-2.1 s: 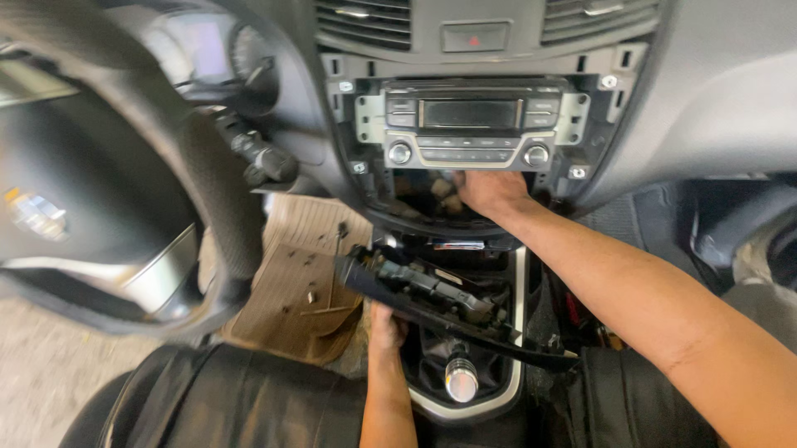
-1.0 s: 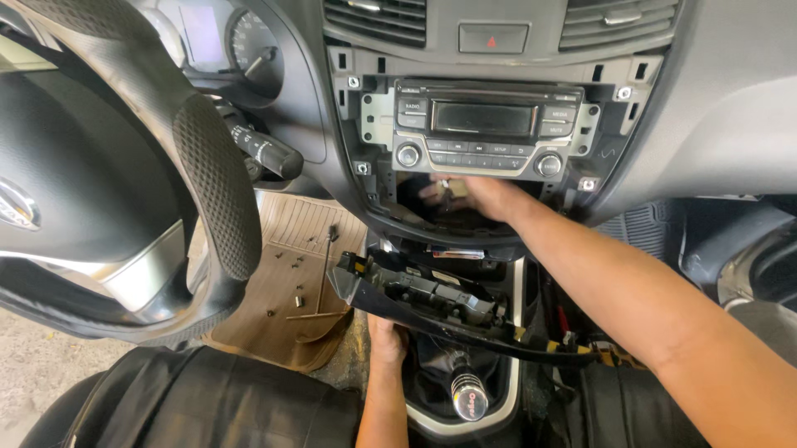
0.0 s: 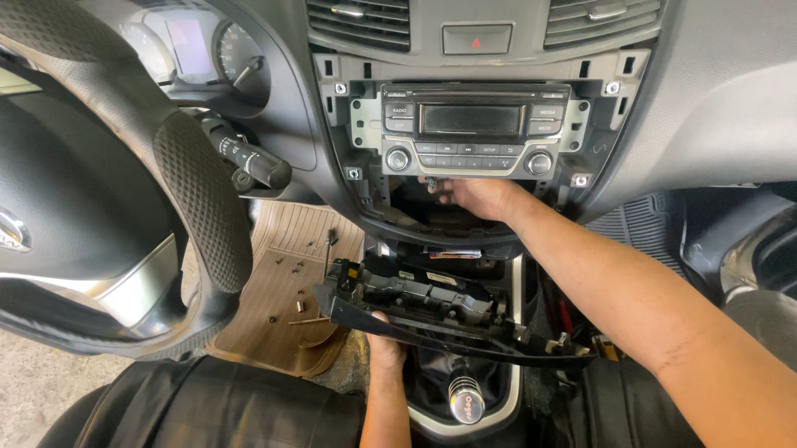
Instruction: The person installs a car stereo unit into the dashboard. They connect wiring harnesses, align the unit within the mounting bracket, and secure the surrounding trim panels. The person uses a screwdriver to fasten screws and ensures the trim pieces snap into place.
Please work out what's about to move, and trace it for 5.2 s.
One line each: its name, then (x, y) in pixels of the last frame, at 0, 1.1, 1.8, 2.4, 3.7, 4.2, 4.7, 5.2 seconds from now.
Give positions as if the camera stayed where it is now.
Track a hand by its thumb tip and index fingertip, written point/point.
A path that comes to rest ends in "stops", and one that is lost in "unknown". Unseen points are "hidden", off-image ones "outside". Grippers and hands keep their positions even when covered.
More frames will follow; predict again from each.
beige foam-wrapped wiring bundle: (441, 187) (408, 184) (418, 179) (429, 184) (446, 190) (446, 190) (432, 182) (426, 190)
left hand: (376, 316)/(390, 286) (381, 312)/(395, 291) (382, 311)/(393, 321) (379, 309)/(388, 285) (370, 309)/(381, 279) stops
right hand: (437, 162)/(429, 171) (403, 222)/(411, 221) (401, 214)/(408, 212) (403, 218)/(411, 216) (471, 214)/(479, 207) (465, 210)/(471, 202) (441, 191)/(435, 170) (449, 195)/(434, 173)

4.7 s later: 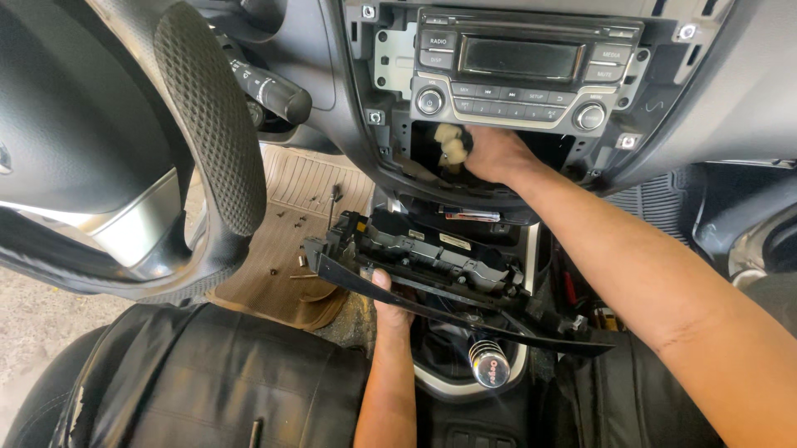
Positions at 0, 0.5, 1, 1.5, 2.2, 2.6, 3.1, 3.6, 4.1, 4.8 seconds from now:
glossy black stereo trim panel with climate controls: (446, 279) (447, 280) (448, 278) (446, 279) (450, 279) (449, 278) (457, 234) (749, 126) outside (765, 255)
beige foam-wrapped wiring bundle: (451, 144) (444, 153) (442, 152) (441, 155) (439, 158) (438, 155) (444, 158) (444, 158) (444, 158) hidden
left hand: (379, 275)/(390, 243) (380, 275)/(395, 242) (380, 274)/(395, 241) (379, 274)/(395, 243) (380, 271)/(399, 249) (381, 272)/(396, 246) (384, 258)/(371, 227) (617, 200)/(509, 183) (761, 396)/(674, 324) (579, 398)/(554, 354)
right hand: (461, 154)/(455, 130) (470, 159)/(455, 134) (468, 161)/(458, 145) (458, 158)/(440, 120) (456, 164)/(438, 138) (455, 163)/(433, 146) (483, 165)/(468, 174) outside outside outside

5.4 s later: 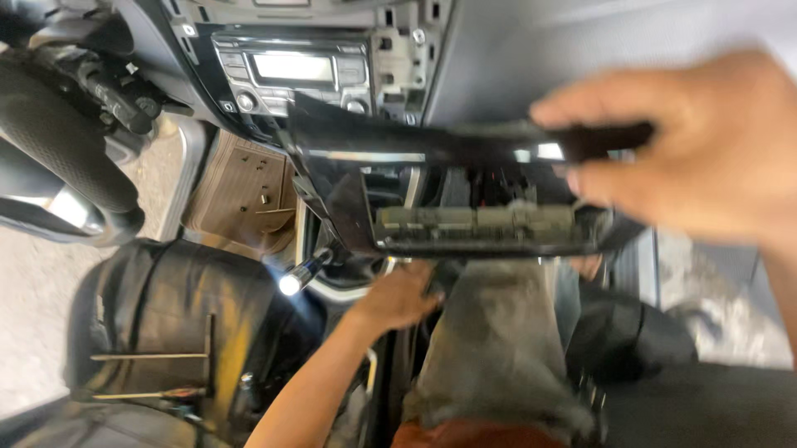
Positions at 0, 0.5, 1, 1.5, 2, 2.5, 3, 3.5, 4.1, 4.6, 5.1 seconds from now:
glossy black stereo trim panel with climate controls: (467, 180) (424, 166) (381, 162) (293, 169) (272, 187) (282, 192) (297, 197) (301, 194) (303, 185) (303, 189) (293, 198)
left hand: (440, 303)/(428, 268) (240, 310)/(308, 225) (245, 234)/(314, 196) (262, 196)/(260, 151) (248, 185)/(234, 137) (247, 186)/(229, 133) (258, 194)/(233, 155) (264, 200)/(245, 161) (265, 196)/(249, 165) (268, 200)/(251, 164) (264, 205)/(252, 164)
right hand: (573, 174)/(552, 119) (515, 77)/outside (462, 137)/(422, 67) (330, 194)/(301, 142) (309, 241)/(284, 215) (316, 273)/(313, 254) (340, 181)/(348, 153) (335, 194)/(338, 148) (344, 191)/(345, 157) (339, 141)/(346, 136) (361, 115)/(364, 117)

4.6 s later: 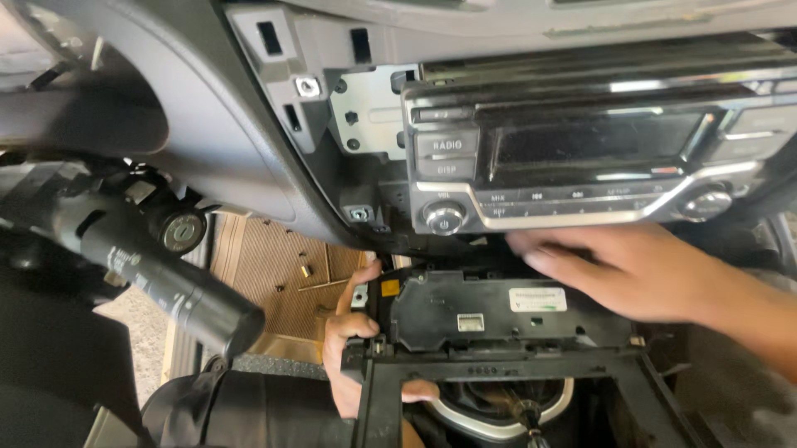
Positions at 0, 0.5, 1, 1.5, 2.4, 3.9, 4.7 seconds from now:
glossy black stereo trim panel with climate controls: (501, 363) (517, 406) (545, 414) (547, 413) (570, 389) (576, 410) (591, 399)
left hand: (432, 394)/(372, 325) (445, 419)/(387, 333) (467, 416)/(400, 320) (475, 405)/(406, 322) (494, 403)/(431, 312) (500, 401)/(437, 316) (507, 388)/(446, 303)
right hand: (532, 256)/(512, 233) (491, 183)/(479, 180) (485, 213)/(481, 199) (435, 185)/(433, 180) (480, 161)/(474, 152) (483, 158)/(479, 147) (492, 228)/(486, 212)

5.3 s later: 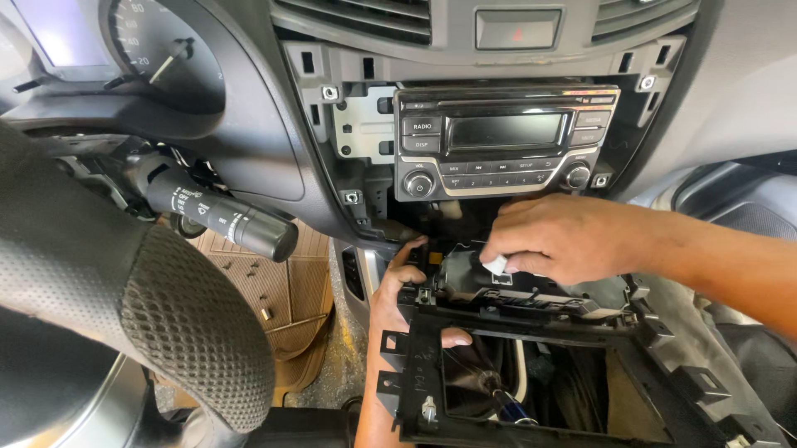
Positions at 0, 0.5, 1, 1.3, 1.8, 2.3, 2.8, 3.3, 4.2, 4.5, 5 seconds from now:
glossy black stereo trim panel with climate controls: (529, 339) (545, 343) (535, 356) (541, 353) (538, 351) (518, 332) (510, 334) (507, 344) stops
white wiring harness plug: (496, 264) (501, 280) (506, 279) (498, 277) (497, 274) (486, 275) stops
left hand: (476, 338)/(423, 278) (479, 341)/(431, 274) (461, 334)/(415, 274) (466, 330)/(413, 274) (459, 327)/(412, 276) (454, 329)/(405, 275) (454, 333)/(408, 278) (442, 337)/(400, 274) (451, 328)/(404, 274) stops
right hand: (504, 272)/(481, 261) (536, 291)/(498, 284) (516, 292)/(492, 279) (508, 290)/(488, 278) (512, 282)/(496, 267) (518, 338)/(490, 246) (521, 351)/(477, 258) (648, 337)/(607, 297) (453, 186)/(445, 198) (440, 188)/(434, 203) (441, 199)/(435, 203)

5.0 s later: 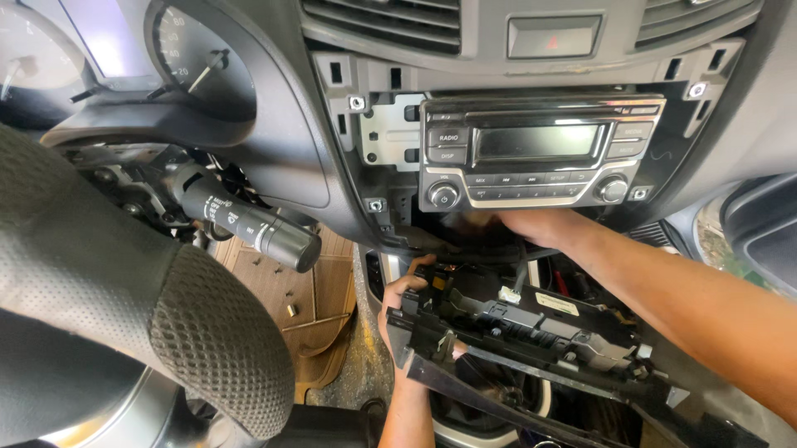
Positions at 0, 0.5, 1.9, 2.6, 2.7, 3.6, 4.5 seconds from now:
glossy black stereo trim panel with climate controls: (529, 361) (532, 362) (521, 167) (533, 156) (538, 159) (563, 191) (624, 206)
left hand: (474, 340)/(425, 282) (463, 351)/(422, 282) (420, 310)/(391, 260) (475, 286)/(412, 245) (471, 289)/(413, 250) (413, 136)/(325, 103) (541, 102)/(440, 16)
right hand: (463, 205)/(457, 207) (661, 348)/(630, 310) (628, 238)/(672, 204) (617, 220)/(722, 130) (605, 235)/(691, 126) (686, 209)/(748, 45) (735, 122)/outside

